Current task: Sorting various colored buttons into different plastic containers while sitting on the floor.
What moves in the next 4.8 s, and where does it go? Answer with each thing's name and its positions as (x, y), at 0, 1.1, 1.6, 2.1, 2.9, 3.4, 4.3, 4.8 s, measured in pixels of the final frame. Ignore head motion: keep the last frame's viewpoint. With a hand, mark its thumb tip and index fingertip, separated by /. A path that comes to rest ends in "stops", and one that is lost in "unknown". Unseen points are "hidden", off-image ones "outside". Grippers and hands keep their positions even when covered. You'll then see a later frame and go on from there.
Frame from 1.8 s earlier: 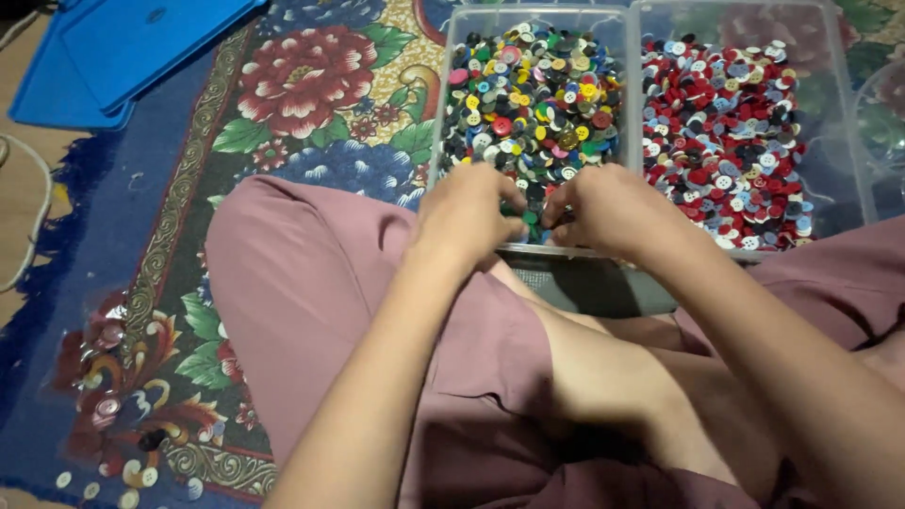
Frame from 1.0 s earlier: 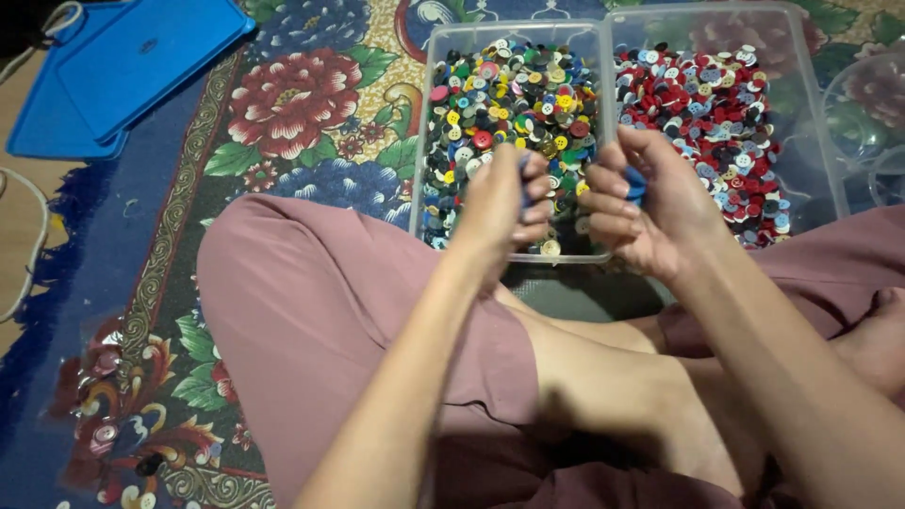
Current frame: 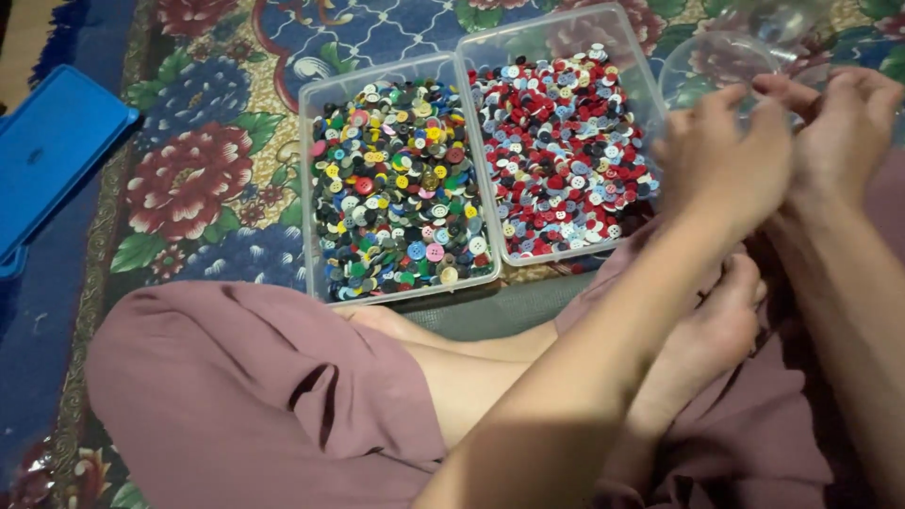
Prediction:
bunch of blue buttons: hidden hidden hidden (393, 186) (390, 169) (388, 157) hidden hidden
left hand: (770, 109)/(740, 94) (212, 189)/(203, 202) (261, 192)/(261, 209) (247, 201)/(249, 214) (295, 244)/(299, 245) (300, 227)/(301, 229) (289, 261)/(289, 257) (308, 263)/(310, 266)
right hand: (843, 85)/(848, 77) (401, 220)/(397, 192) (377, 211)/(381, 210) (392, 183)/(399, 170) (369, 215)/(361, 204) (387, 167)/(386, 161) (356, 274)/(347, 266) (374, 246)/(367, 242)

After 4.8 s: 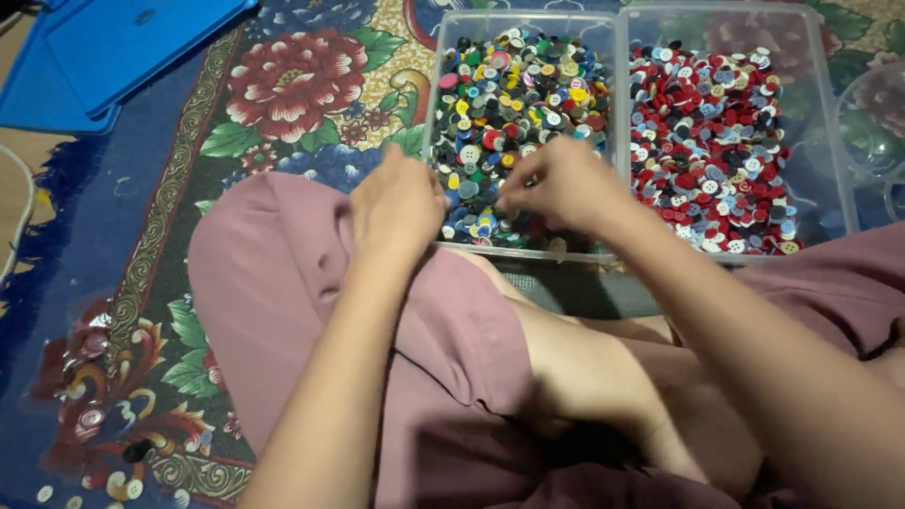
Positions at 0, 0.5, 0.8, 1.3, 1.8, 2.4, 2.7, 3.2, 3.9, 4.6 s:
bunch of blue buttons: hidden hidden hidden (555, 182) (556, 166) (524, 185) (533, 161) (554, 205) (549, 177) (543, 152)
left hand: (434, 201)/(432, 205) (427, 143)/(415, 143) (461, 179)/(447, 197) (431, 198)/(434, 190) (436, 209)/(434, 203) (443, 187)/(445, 185) (453, 202)/(442, 193) (442, 181)/(443, 178) (445, 177)/(438, 185) (437, 137)/(432, 143)
right hand: (511, 202)/(503, 196) (496, 195)/(496, 201) (524, 161)/(516, 166) (567, 174)/(579, 193) (564, 183)/(577, 180) (529, 197)/(525, 178) (543, 156)/(541, 163) (535, 148)/(537, 174) (469, 224)/(458, 216) (537, 139)/(555, 160)

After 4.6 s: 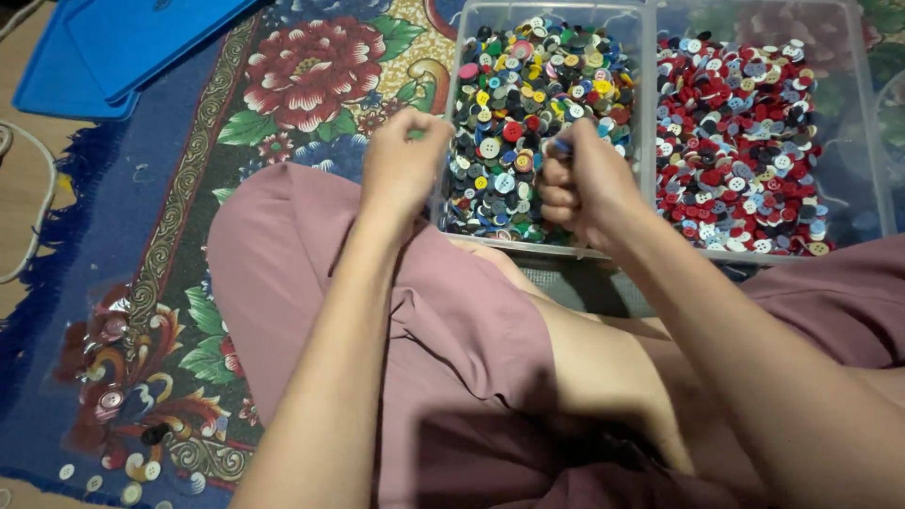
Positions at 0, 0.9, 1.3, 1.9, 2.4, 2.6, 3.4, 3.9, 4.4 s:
bunch of blue buttons: (561, 147) hidden hidden hidden hidden hidden (579, 179) (505, 184) hidden
left hand: (454, 131)/(448, 137) (423, 121)/(419, 145) (434, 106)/(438, 126) (462, 195)/(453, 194) (456, 122)/(476, 132) (442, 184)/(442, 197) (444, 113)/(446, 128) (372, 95)/(374, 130) (432, 102)/(453, 131)
right hand: (555, 134)/(573, 155) (509, 184)/(506, 180) (503, 188)/(503, 181) (537, 158)/(531, 176) (500, 208)/(496, 204) (507, 207)/(499, 196) (569, 139)/(571, 158) (467, 198)/(494, 215) (494, 163)/(504, 178)

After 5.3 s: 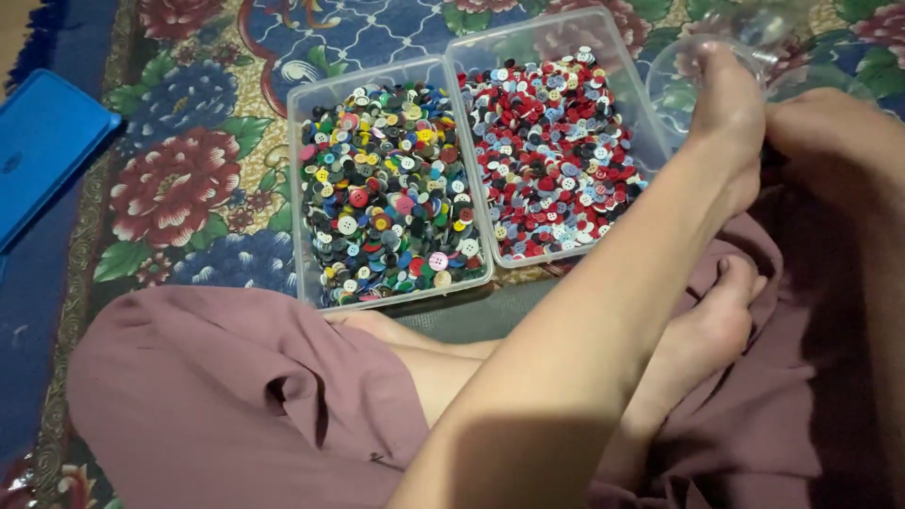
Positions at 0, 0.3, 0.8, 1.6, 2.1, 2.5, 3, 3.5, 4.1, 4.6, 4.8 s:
left hand: (710, 48)/(761, 66) (695, 64)/(759, 86) (372, 248)/(353, 243) (330, 263)/(329, 243) (320, 246)/(320, 229) (359, 229)/(355, 231) (269, 235)/(275, 201) (311, 250)/(298, 237) (342, 229)/(328, 232) (360, 244)/(342, 240) (341, 255)/(332, 244)
right hand: (757, 129)/(765, 154) (804, 149)/(769, 129) (502, 183)/(486, 177) (401, 206)/(413, 205) (413, 198)/(405, 201) (396, 203)/(380, 198) (372, 258)/(353, 248) (394, 233)/(384, 223) (386, 229)/(381, 223) (360, 230)/(369, 232) (411, 193)/(411, 192)

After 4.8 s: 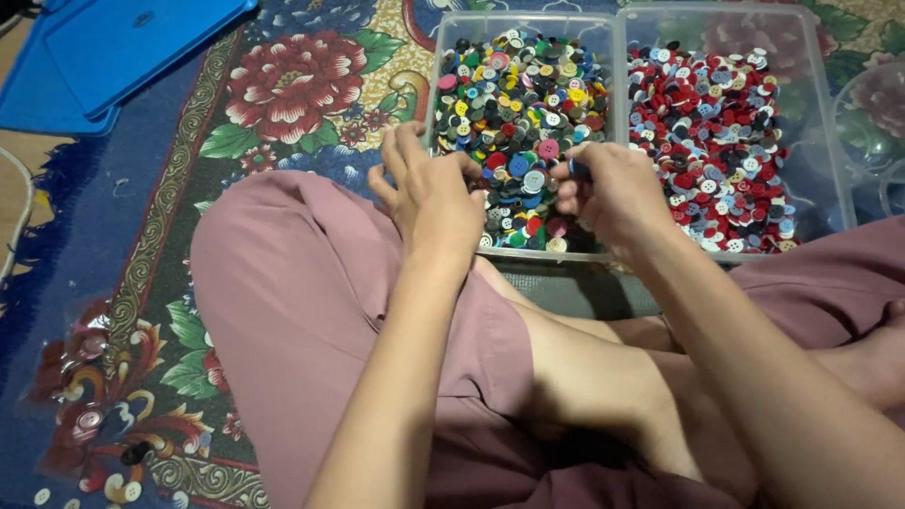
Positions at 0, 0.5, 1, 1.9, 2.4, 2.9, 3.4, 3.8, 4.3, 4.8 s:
bunch of blue buttons: (577, 168) (562, 167) (546, 166) hidden hidden (492, 142) (582, 175) (627, 155) hidden hidden
left hand: (483, 197)/(479, 183) (487, 186)/(479, 175) (470, 155)/(448, 146) (454, 144)/(446, 146) (446, 169)/(431, 166) (456, 127)/(452, 124) (511, 85)/(512, 130) (543, 178)/(554, 178) (489, 119)/(486, 115) (488, 159)/(489, 147)
right hand: (576, 150)/(569, 151) (522, 185)/(518, 160) (545, 153)/(539, 163) (553, 143)/(528, 148) (487, 164)/(471, 151) (490, 154)/(498, 145) (571, 120)/(581, 159) (640, 111)/(619, 110) (548, 160)/(568, 159) (488, 221)/(489, 214)

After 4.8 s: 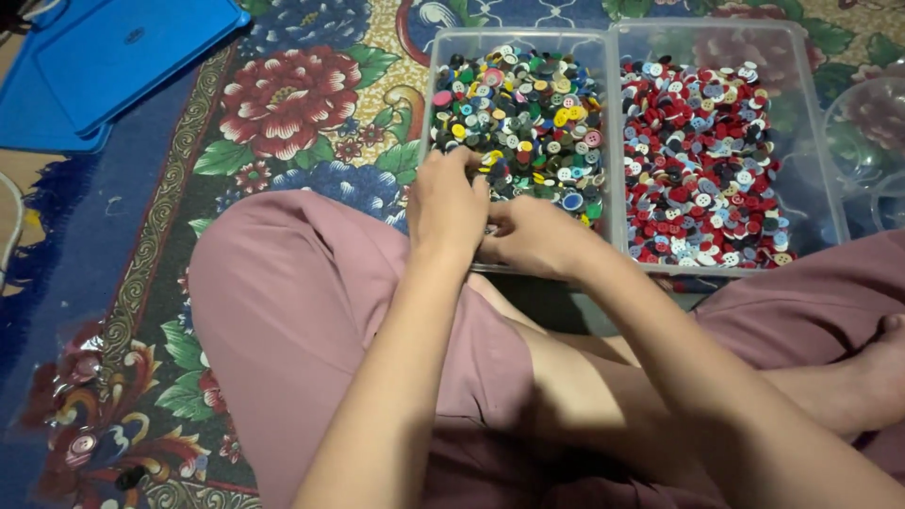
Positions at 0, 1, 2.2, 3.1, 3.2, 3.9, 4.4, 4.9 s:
left hand: (478, 183)/(479, 171) (501, 182)/(504, 175) (456, 135)/(452, 100) (502, 144)/(495, 137) (508, 147)/(496, 142) (416, 98)/(445, 114) (433, 82)/(441, 90) (440, 136)/(440, 132)
right hand: (478, 247)/(479, 237) (534, 175)/(533, 167) (569, 124)/(541, 162) (547, 153)/(538, 138) (534, 151)/(534, 137) (553, 105)/(543, 132) (517, 112)/(518, 134) (477, 157)/(473, 136)

